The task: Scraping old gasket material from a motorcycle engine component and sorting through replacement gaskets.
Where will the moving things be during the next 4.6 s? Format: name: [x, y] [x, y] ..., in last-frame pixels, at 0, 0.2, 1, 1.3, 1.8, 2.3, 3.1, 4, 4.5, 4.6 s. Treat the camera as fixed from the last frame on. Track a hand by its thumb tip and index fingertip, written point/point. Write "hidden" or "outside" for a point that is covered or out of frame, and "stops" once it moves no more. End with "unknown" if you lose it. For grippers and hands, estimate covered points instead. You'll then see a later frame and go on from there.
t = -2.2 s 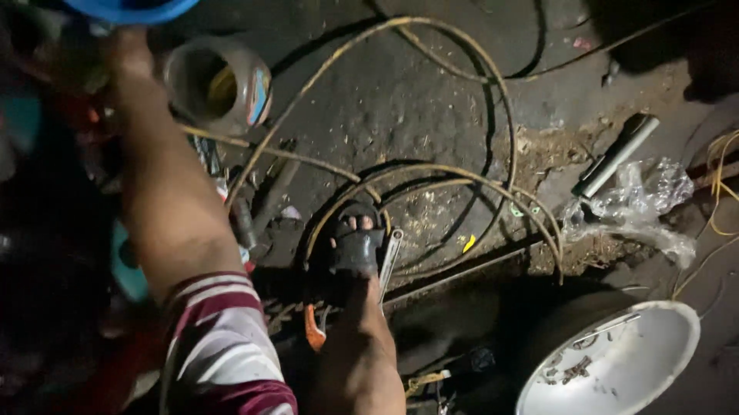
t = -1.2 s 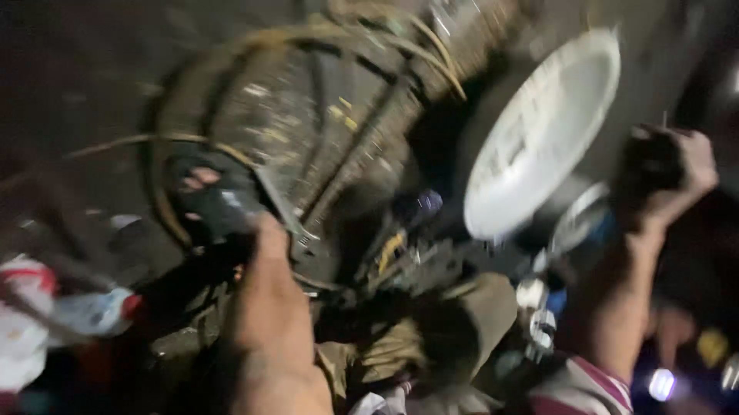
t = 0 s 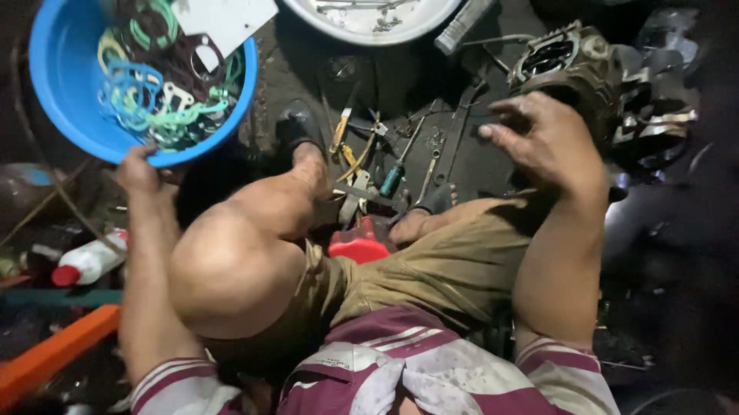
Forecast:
blue plastic basin of gaskets: [143, 69] [163, 61] [224, 79] stops
steel scraping knife: [363, 194] [363, 194] [370, 184] [299, 77] hidden hidden [294, 61] [381, 161] [330, 125] [358, 135]
small metal engine cover with old gasket: [339, 67] [339, 67] [339, 67] [339, 67] [339, 67] [360, 82] [410, 117] [378, 151] [389, 152] [386, 150]
left hand: [156, 146]/[154, 145] [200, 149]/[195, 154] [242, 195]/[253, 201] [236, 119]/[186, 61] [265, 274]/[260, 281] [281, 217]/[277, 225] [267, 98]/[260, 83] [362, 171]/[344, 174] [320, 143]/[312, 155] [340, 157]/[333, 165]
right hand: [483, 133]/[488, 111] [457, 144]/[465, 125] [397, 186]/[401, 189] [383, 80]/[363, 66] [368, 98]/[366, 83] [357, 95]/[368, 94] [406, 130]/[406, 122] [380, 168]/[378, 169] [384, 162]/[387, 161] [384, 164]/[386, 164]

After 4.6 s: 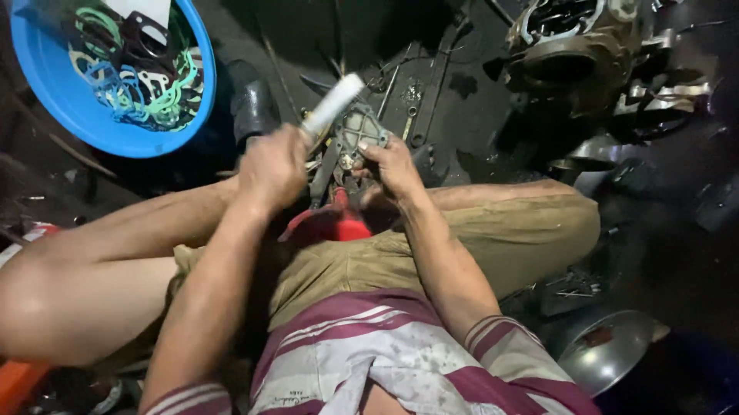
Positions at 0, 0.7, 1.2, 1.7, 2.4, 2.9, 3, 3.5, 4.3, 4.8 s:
steel scraping knife: [326, 111] [321, 113] [360, 146] [331, 116] [332, 121] [360, 133] [356, 122] [367, 137] [367, 137] [362, 142]
left hand: [306, 142]/[298, 148] [296, 143]/[282, 158] [335, 160]/[322, 161] [317, 141]/[300, 144] [320, 143]/[304, 149] [343, 154]/[327, 157] [337, 149]/[321, 151] [349, 155]/[332, 159] [342, 154]/[327, 157] [341, 158]/[326, 162]

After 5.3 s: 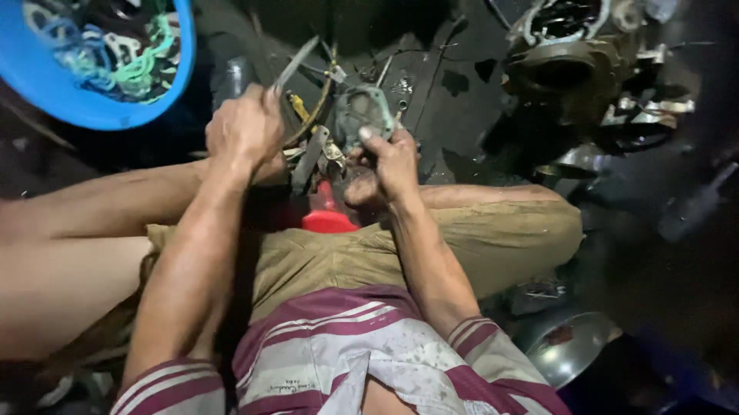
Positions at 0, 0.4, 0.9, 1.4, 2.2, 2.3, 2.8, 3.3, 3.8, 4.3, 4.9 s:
steel scraping knife: [291, 69] [322, 88] [353, 133] [356, 134] [311, 81] [300, 64] [355, 130] [356, 144] [354, 145] [371, 118] [363, 133]
small metal engine cover with old gasket: [365, 113] [348, 116] [348, 123] [351, 122] [358, 128] [362, 126] [361, 125] [352, 134] [349, 136] [354, 126] [355, 127]
left hand: [282, 94]/[268, 106] [335, 127]/[332, 117] [326, 140]/[309, 142] [333, 144]/[308, 148] [294, 105]/[282, 120] [277, 88]/[275, 112] [324, 141]/[309, 143] [327, 154]/[306, 154] [328, 157]/[304, 159] [337, 150]/[321, 158] [335, 151]/[312, 157]
right hand: [356, 136]/[361, 130] [345, 133]/[354, 123] [342, 145]/[346, 136] [342, 146]/[349, 145] [348, 141]/[355, 129] [352, 139]/[354, 125] [359, 130]/[366, 138] [341, 132]/[348, 129] [346, 150]/[350, 155] [350, 121]/[354, 138] [349, 138]/[351, 148]

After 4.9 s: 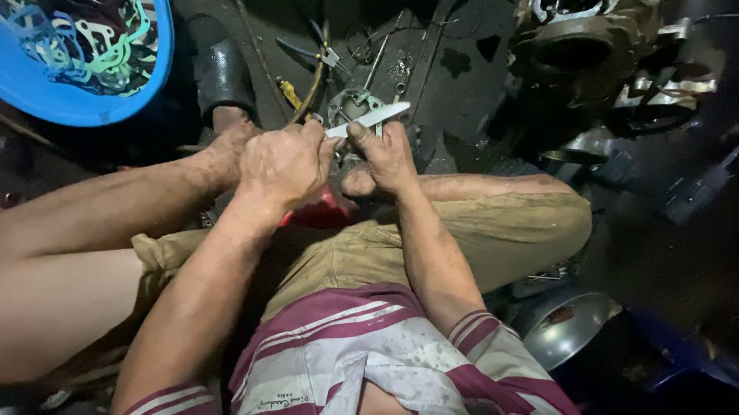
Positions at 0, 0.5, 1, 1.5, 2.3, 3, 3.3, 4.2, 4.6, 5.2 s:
steel scraping knife: [365, 120] [370, 108] [386, 79] [380, 118] [390, 87] [384, 105] [385, 93] [365, 110] [359, 100] [343, 86]
small metal engine cover with old gasket: [356, 113] [357, 104] [367, 89] [370, 110] [376, 98] [367, 113] [368, 107] [361, 110] [356, 105] [379, 97]
left hand: [335, 140]/[311, 146] [341, 132]/[318, 141] [352, 118]/[336, 127] [343, 132]/[329, 129] [357, 121]/[340, 106] [344, 135]/[338, 91] [350, 129]/[337, 92] [338, 128]/[321, 74] [320, 107]/[293, 66] [323, 124]/[315, 131]
right hand: [350, 125]/[352, 135] [356, 110]/[357, 129] [375, 97]/[373, 105] [343, 120]/[355, 91] [380, 97]/[373, 115] [349, 105]/[350, 116] [368, 100]/[368, 124] [357, 117]/[362, 131] [360, 109]/[358, 115] [380, 94]/[381, 95]

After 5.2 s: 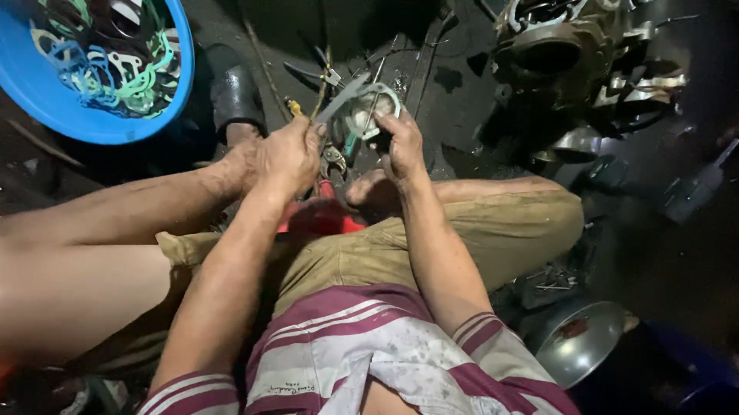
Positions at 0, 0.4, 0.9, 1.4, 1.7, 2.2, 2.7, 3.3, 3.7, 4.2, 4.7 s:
steel scraping knife: [339, 100] [359, 122] [356, 125] [349, 130] [349, 131] [350, 137] [383, 144] [382, 142] [370, 163] [372, 151] [310, 91]
small metal engine cover with old gasket: [373, 111] [367, 107] [367, 117] [361, 130] [366, 126] [375, 139] [404, 140] [403, 156] [388, 159] [396, 155] [385, 158]
left hand: [322, 135]/[315, 142] [340, 145]/[331, 151] [337, 141]/[321, 145] [325, 150]/[316, 149] [324, 146]/[312, 149] [335, 142]/[313, 140] [352, 154]/[337, 154] [344, 158]/[330, 159] [348, 164]/[328, 161] [339, 161]/[322, 165] [306, 130]/[300, 134]
right hand: [374, 107]/[376, 109] [375, 112]/[377, 120] [371, 120]/[374, 121] [357, 130]/[363, 134] [362, 132]/[366, 135] [369, 152]/[371, 158] [392, 154]/[395, 159] [392, 179]/[395, 166] [373, 194]/[378, 190] [391, 170]/[393, 164] [383, 169]/[379, 166]

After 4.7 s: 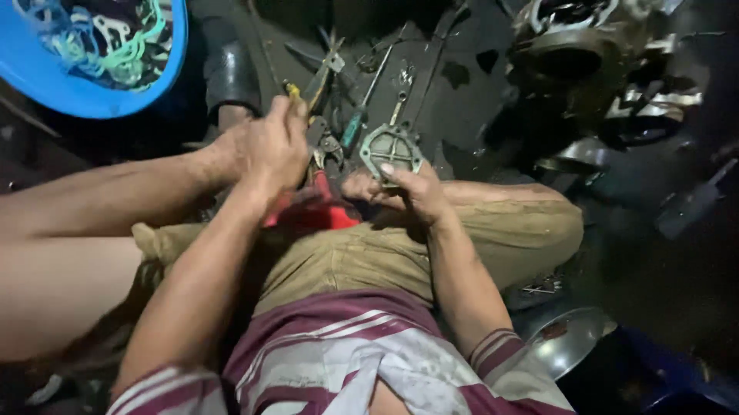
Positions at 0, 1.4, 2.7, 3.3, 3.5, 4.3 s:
steel scraping knife: [320, 76] [372, 119] hidden hidden hidden hidden
small metal engine cover with old gasket: [390, 153] [396, 138] [397, 148] stops
left hand: [312, 118]/[305, 120] [359, 161]/[360, 158] [367, 173]/[360, 167] stops
right hand: [388, 165]/[384, 161] [368, 134]/[382, 134] [362, 147]/[382, 142] stops

